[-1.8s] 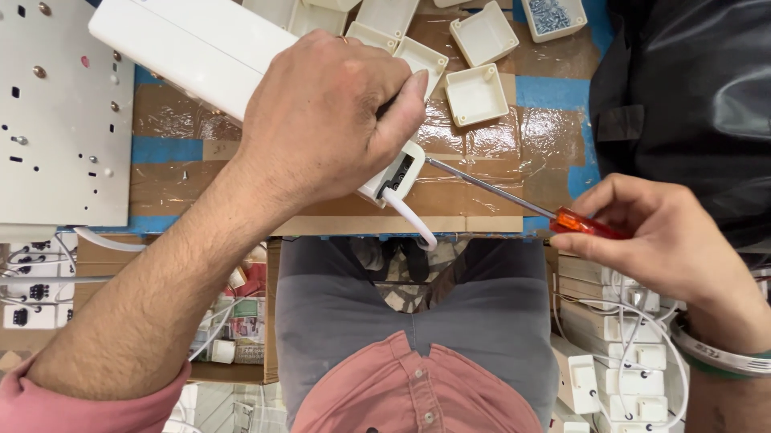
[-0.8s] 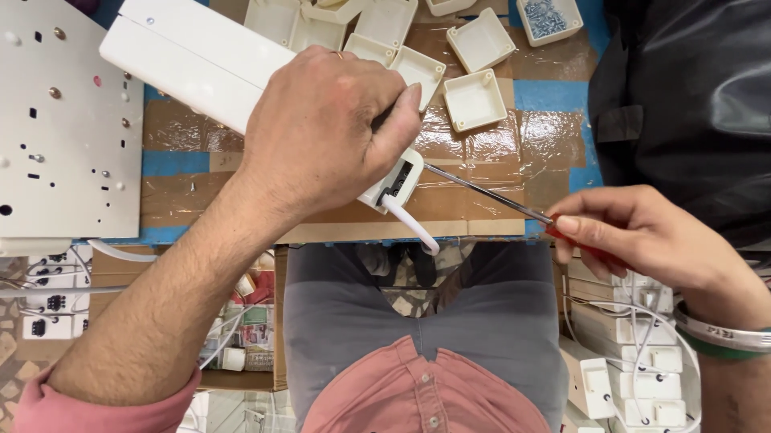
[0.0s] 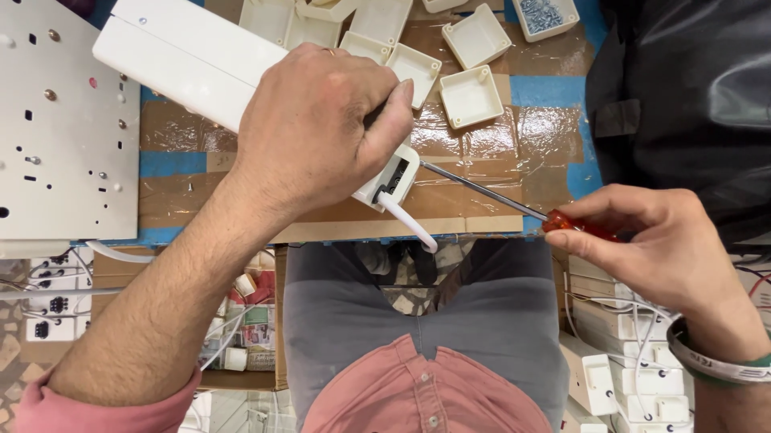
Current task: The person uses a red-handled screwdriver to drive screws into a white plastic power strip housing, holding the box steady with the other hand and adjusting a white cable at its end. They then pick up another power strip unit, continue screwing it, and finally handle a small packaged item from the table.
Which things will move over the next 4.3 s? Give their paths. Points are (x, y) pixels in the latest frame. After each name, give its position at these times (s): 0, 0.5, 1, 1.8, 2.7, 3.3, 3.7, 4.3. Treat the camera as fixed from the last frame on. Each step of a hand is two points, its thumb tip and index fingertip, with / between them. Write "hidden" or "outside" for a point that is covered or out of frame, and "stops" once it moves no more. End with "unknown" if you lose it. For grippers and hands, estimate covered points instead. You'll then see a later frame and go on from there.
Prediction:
red-handled screwdriver: (542, 218) (534, 263) (467, 279) (475, 267) (508, 267) (537, 223) (530, 217) (528, 220)
white box unit with white cable: (243, 90) (238, 101) (234, 124) (231, 124) (237, 100) (255, 92) (250, 94) (248, 99)
left hand: (404, 92)/(364, 120) (400, 91)/(359, 122) (394, 73)/(373, 95) (390, 80)/(378, 92) (384, 94)/(351, 119) (388, 89)/(355, 116) (387, 92)/(368, 109) (389, 103)/(366, 120)
right hand: (560, 239)/(560, 215) (559, 299)/(552, 251) (503, 291)/(501, 257) (504, 276)/(508, 260) (523, 284)/(524, 255) (530, 237)/(546, 205) (531, 237)/(552, 206) (541, 246)/(542, 219)

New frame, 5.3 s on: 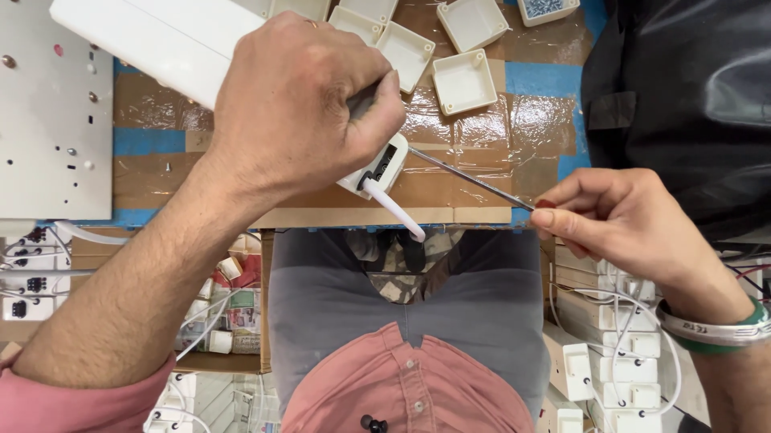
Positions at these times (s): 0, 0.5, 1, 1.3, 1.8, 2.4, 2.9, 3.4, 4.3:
red-handled screwdriver: (520, 203) (574, 186) (511, 142) (511, 142) (511, 142) (511, 142) (487, 247) (462, 257) (457, 251)
white box unit with white cable: (219, 72) (195, 61) (187, 72) (202, 63) (208, 70) (182, 66) (203, 74) (202, 83) (211, 90)
left hand: (391, 81)/(368, 95) (369, 46)/(337, 76) (365, 46)/(343, 72) (364, 41)/(342, 68) (364, 49)/(342, 74) (366, 51)/(343, 73) (362, 50)/(337, 82) (357, 54)/(335, 87) (365, 63)/(348, 78)
right hand: (543, 215)/(538, 215) (572, 193)/(576, 184) (397, 163)/(416, 125) (378, 150)/(385, 133) (382, 155)/(386, 138) (454, 168)/(487, 129) (516, 266)/(523, 236) (494, 271)/(500, 243) (482, 268)/(485, 241)

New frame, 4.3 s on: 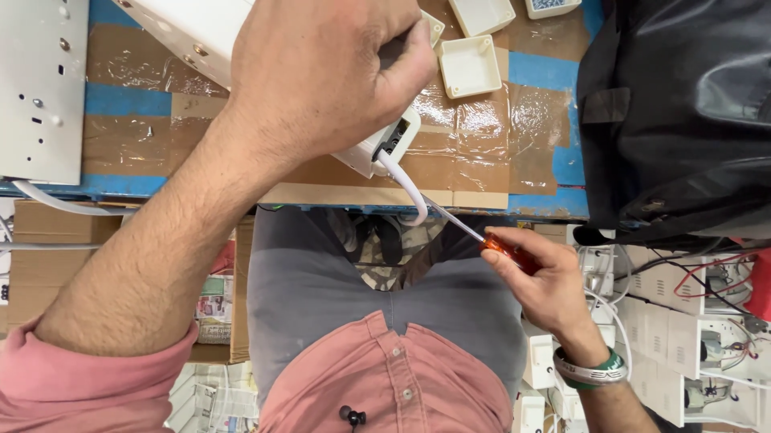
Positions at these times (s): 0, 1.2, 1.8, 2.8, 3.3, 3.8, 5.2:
red-handled screwdriver: (478, 237) (475, 242) (480, 237) (475, 236) (478, 231) (489, 236) (579, 138)
white box unit with white cable: (241, 46) (236, 57) (243, 46) (235, 54) (235, 53) (231, 35) (211, 41)
left hand: (411, 32)/(389, 48) (416, 35)/(390, 49) (410, 33)/(384, 54) (405, 33)/(397, 33) (405, 34)/(388, 44) (404, 32)/(376, 56) (291, 194)/(318, 170)
right hand: (487, 255)/(490, 229) (490, 258)/(489, 249) (486, 262)/(490, 242) (480, 252)/(499, 231) (495, 232)/(493, 247) (497, 223)/(488, 245) (323, 225)/(325, 230)

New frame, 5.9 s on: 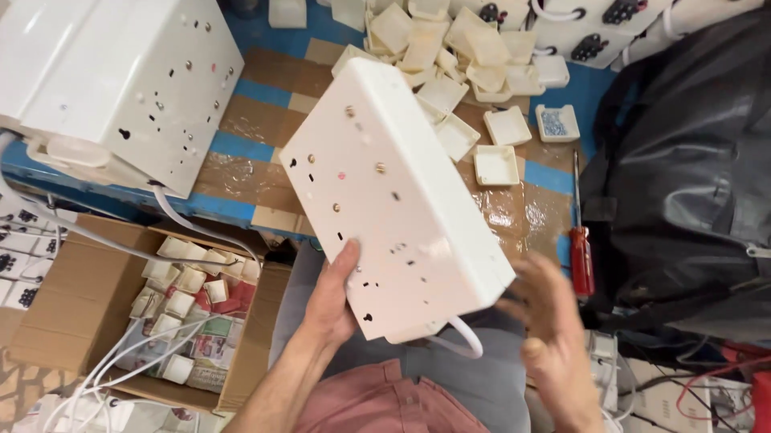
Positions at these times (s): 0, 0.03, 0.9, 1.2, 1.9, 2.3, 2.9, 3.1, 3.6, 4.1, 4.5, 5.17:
white box unit with white cable: (395, 198) (397, 204) (511, 222) (506, 248) (551, 385) (607, 407) outside outside outside outside (502, 422) outside
left hand: (347, 242)/(379, 230) (353, 247)/(377, 229) (460, 349)/(458, 231) (465, 348)/(479, 248) (547, 423)/(547, 338) (596, 378)/(583, 371) (513, 401)/(499, 396) (521, 401)/(509, 396) (523, 399)/(511, 393) (522, 401)/(510, 392) (525, 403)/(516, 398) (537, 382)/(527, 381)
right hand: (514, 338)/(510, 271) (512, 329)/(516, 257) (503, 324)/(475, 299) (517, 355)/(492, 322) outside outside outside outside outside outside outside outside

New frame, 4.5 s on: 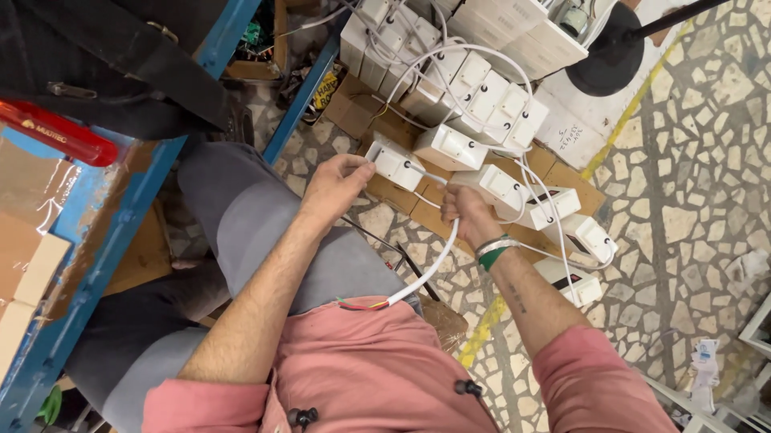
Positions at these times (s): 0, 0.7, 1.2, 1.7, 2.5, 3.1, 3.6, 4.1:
white box unit with white cable: (394, 164) (434, 193) (511, 216) (537, 214) hidden hidden hidden hidden
left hand: (370, 168)/(367, 163) (354, 146)/(353, 146) (349, 147)/(347, 145) (353, 139)/(350, 136) unknown
right hand: (451, 185)/(439, 188) (502, 218)/(491, 221) (590, 231)/(578, 230) (649, 220)/(641, 220) (171, 225)/(144, 192) (127, 324)/(129, 310) (138, 317)/(134, 297) (240, 267)/(222, 257)

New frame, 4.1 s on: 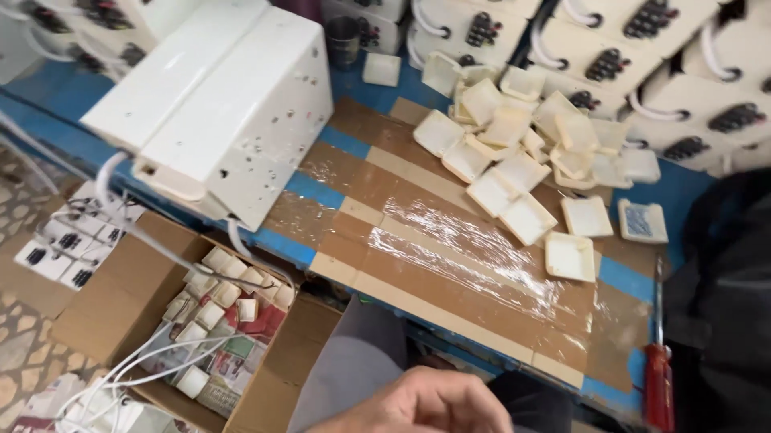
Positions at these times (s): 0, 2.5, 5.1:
white box unit with white cable: (247, 118) hidden (349, 129)
right hand: outside/(416, 412) (574, 343)/(568, 364) unknown

